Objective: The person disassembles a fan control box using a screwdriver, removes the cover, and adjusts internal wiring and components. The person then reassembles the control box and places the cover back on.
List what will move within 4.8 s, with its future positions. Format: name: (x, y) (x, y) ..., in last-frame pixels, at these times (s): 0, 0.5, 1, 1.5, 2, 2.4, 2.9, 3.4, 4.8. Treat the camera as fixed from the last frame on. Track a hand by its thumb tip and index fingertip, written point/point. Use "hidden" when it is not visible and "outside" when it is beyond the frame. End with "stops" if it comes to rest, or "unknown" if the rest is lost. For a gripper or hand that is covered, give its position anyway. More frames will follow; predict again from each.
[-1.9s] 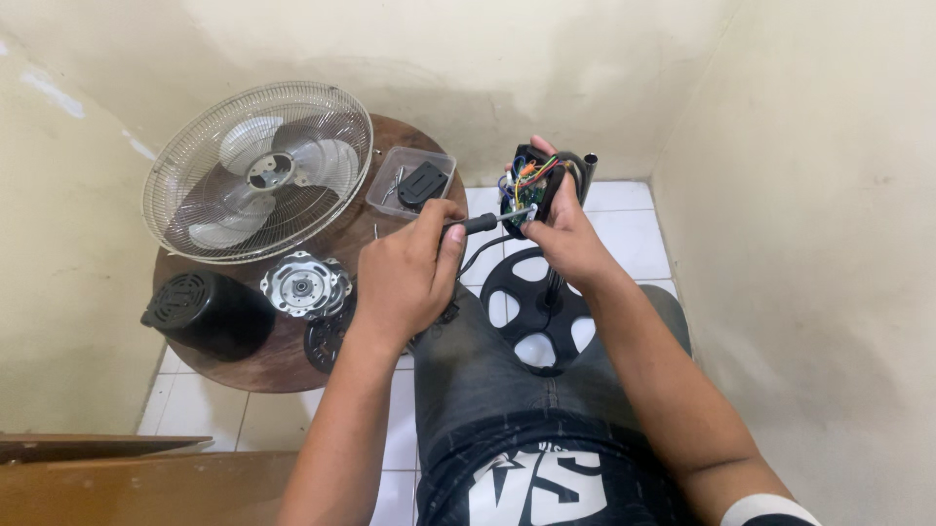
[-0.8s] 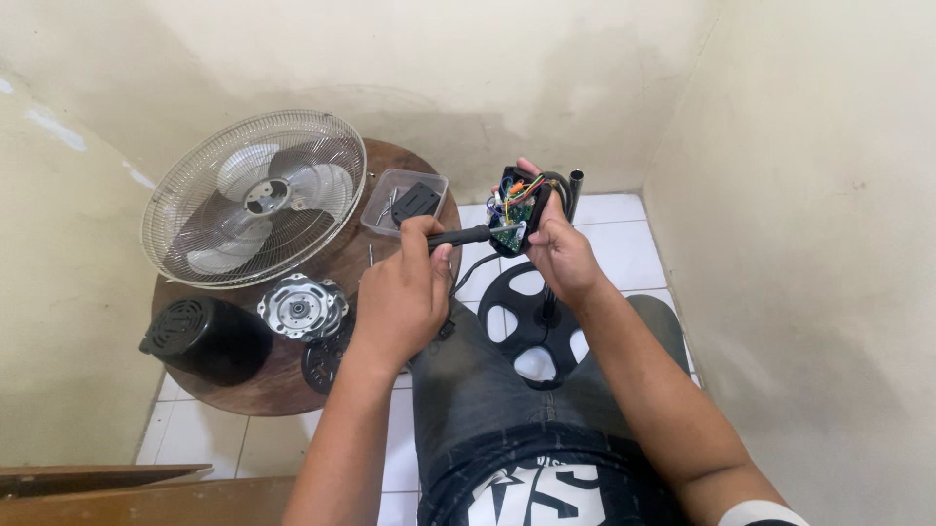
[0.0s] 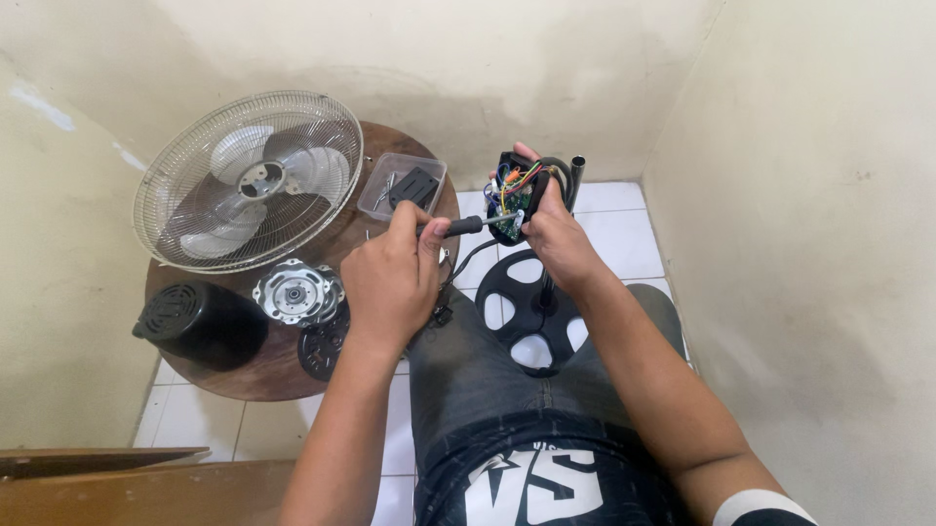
left hand: (439, 227)/(430, 233) (436, 212)/(431, 223) (435, 212)/(431, 195) (434, 217)/(436, 185) (447, 222)/(452, 187) (428, 219)/(439, 207) (439, 215)/(443, 198) (434, 224)/(419, 179) (446, 215)/(441, 189)

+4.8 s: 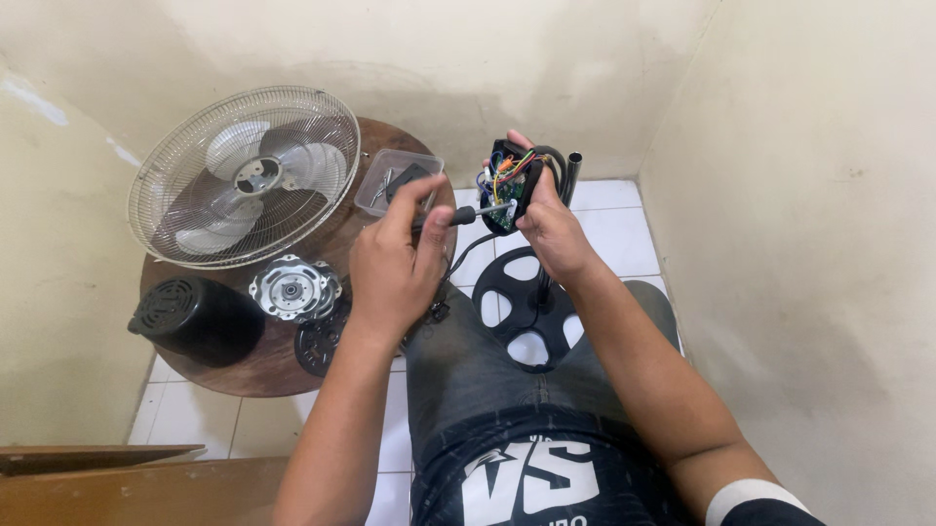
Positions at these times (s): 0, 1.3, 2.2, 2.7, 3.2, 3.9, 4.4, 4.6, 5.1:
black-handled screwdriver: (461, 216) (468, 221) (467, 221) (466, 221) (467, 221) (469, 225) (467, 236) stops
black fan control box with circuit board and wires: (507, 187) (513, 188) (509, 192) (507, 193) (508, 192) (510, 200) (507, 200) (509, 203) (505, 209)
left hand: (446, 209)/(441, 183) (464, 228)/(468, 213) (478, 224)/(456, 212) (461, 212)/(442, 194) (452, 210)/(449, 215) (459, 217)/(459, 205) (460, 245)/(460, 229) (466, 254)/(465, 232) (465, 251)/(463, 239)
right hand: (526, 222)/(513, 136) (531, 221)/(514, 138) (527, 226)/(512, 141) (525, 227)/(511, 143) (528, 227)/(511, 145) (527, 231)/(508, 155) (526, 229)/(505, 157) (526, 226)/(505, 159) (525, 219)/(499, 165)

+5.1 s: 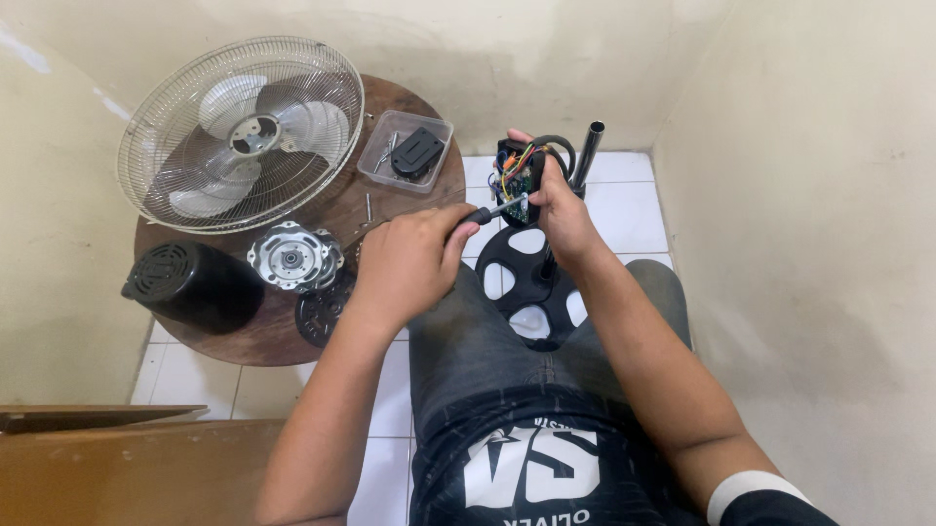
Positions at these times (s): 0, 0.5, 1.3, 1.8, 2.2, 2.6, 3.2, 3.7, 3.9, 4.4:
black-handled screwdriver: (480, 216) (474, 223) (462, 198) (453, 201) (474, 427) (464, 514) (488, 194) (483, 199) (484, 200) (483, 209)
black fan control box with circuit board and wires: (518, 183) (519, 187) (518, 174) (520, 169) (521, 167) (519, 170) (521, 167) (524, 166) (524, 167) (532, 170)
left hand: (475, 227)/(473, 214) (469, 237)/(471, 217) (448, 202)/(444, 191) (436, 201)/(434, 193) (402, 394)/(458, 367) outside/(520, 518) (479, 194)/(471, 185) (475, 198)/(466, 195) (476, 198)/(467, 197) (476, 207)/(469, 212)
right hand: (538, 194)/(513, 134) (535, 192)/(514, 137) (539, 178)/(514, 122) (548, 142)/(518, 113) (552, 135)/(518, 112) (550, 137)/(517, 115) (559, 138)/(520, 115) (563, 136)/(524, 111) (563, 136)/(524, 112) (563, 141)/(528, 118)

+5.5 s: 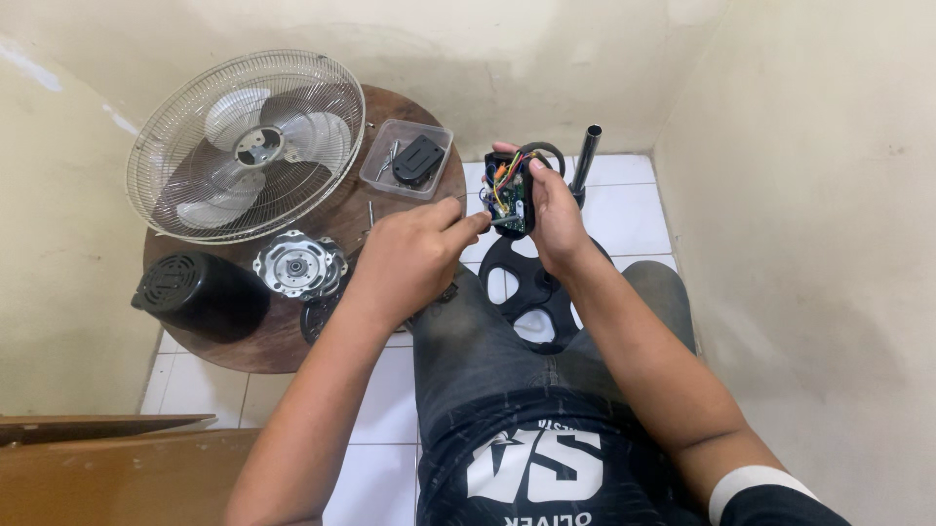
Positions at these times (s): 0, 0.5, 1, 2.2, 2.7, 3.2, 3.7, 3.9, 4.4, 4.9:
black-handled screwdriver: (481, 225) (476, 227) (472, 213) (472, 205) (484, 203) (487, 205) (481, 202) (479, 198) (467, 193) (467, 195)
black fan control box with circuit board and wires: (509, 194) (515, 182) (516, 181) (517, 179) (530, 174) (531, 170) (530, 170) (529, 169) (525, 169) (521, 171)
left hand: (465, 240)/(481, 223) (474, 234)/(465, 223) (461, 222)/(451, 210) (457, 208)/(442, 195) (465, 213)/(470, 190) (477, 213)/(461, 204) (461, 201)/(456, 200) (454, 198)/(459, 178) (425, 189)/(435, 167) (436, 200)/(446, 168)
right hand: (537, 159)/(494, 147) (539, 159)/(507, 133) (542, 156)/(509, 131) (543, 156)/(512, 129) (559, 149)/(530, 124) (562, 147)/(530, 120) (561, 147)/(528, 118) (560, 147)/(529, 118) (555, 146)/(527, 114) (549, 163)/(523, 119)

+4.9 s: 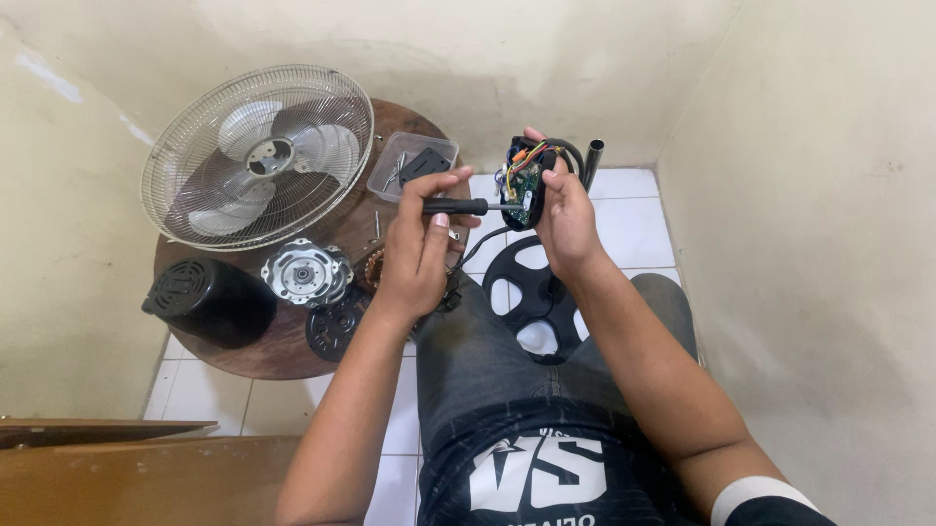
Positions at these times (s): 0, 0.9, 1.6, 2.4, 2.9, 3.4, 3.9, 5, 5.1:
black-handled screwdriver: (471, 206) (468, 208) (469, 210) (463, 217) (459, 226) (466, 225) (467, 229) (477, 232) (478, 232)
black fan control box with circuit board and wires: (524, 183) (524, 181) (524, 181) (519, 188) (511, 200) (516, 194) (517, 194) (525, 191) (528, 189)
left hand: (441, 211)/(450, 180) (442, 202)/(441, 200) (438, 208)/(442, 195) (435, 209)/(438, 203) (437, 221)/(419, 183) (441, 214)/(448, 203) (454, 217)/(455, 210) (465, 241)/(466, 206) (467, 240)/(462, 208)
right hand: (551, 174)/(525, 132) (554, 174)/(528, 129) (553, 173)/(528, 128) (542, 180)/(518, 136) (533, 192)/(509, 151) (542, 187)/(517, 144) (542, 186)/(517, 145) (547, 183)/(525, 141) (552, 183)/(529, 140)

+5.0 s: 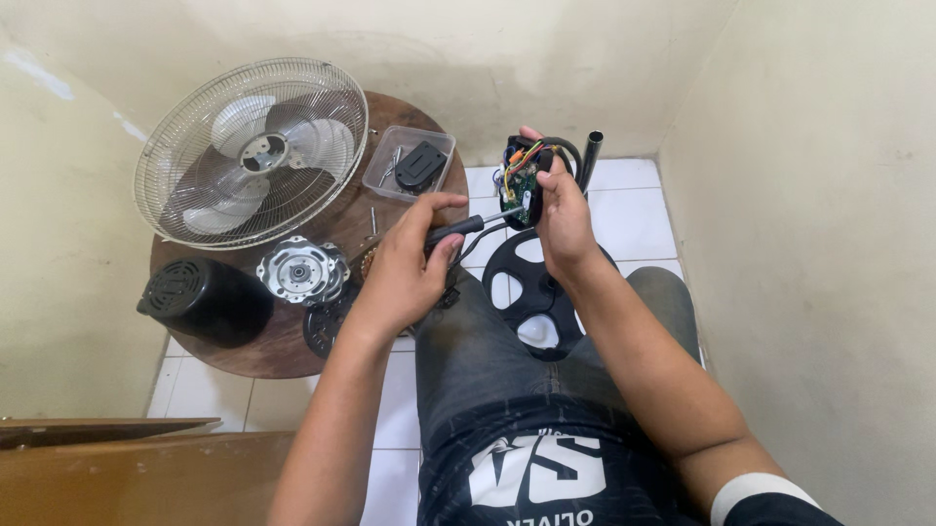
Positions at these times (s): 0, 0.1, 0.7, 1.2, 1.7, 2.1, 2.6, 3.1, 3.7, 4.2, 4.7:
black-handled screwdriver: (471, 225) (472, 226) (469, 243) (464, 250) (473, 252) (471, 256) (481, 247) (490, 249) (464, 249) (423, 238) (398, 219)
black fan control box with circuit board and wires: (522, 183) (525, 180) (512, 195) (502, 200) (505, 199) (503, 203) (505, 202) (503, 213) (502, 219) (497, 213) (486, 199)
left hand: (459, 235)/(460, 198) (461, 234)/(456, 201) (470, 256)/(467, 237) (468, 261)/(467, 243) (470, 262)/(481, 243) (471, 248)/(475, 253) (477, 265)/(477, 242) (484, 274)/(495, 245) (457, 265)/(493, 238) (428, 245)/(422, 234) (412, 216)/(399, 212)
right hand: (544, 174)/(522, 131) (549, 174)/(525, 129) (530, 180)/(499, 150) (513, 187)/(483, 158) (521, 186)/(490, 155) (517, 188)/(485, 162) (517, 186)/(486, 160) (517, 193)/(481, 175) (517, 181)/(484, 178) (513, 174)/(483, 173) (494, 175)/(488, 159)

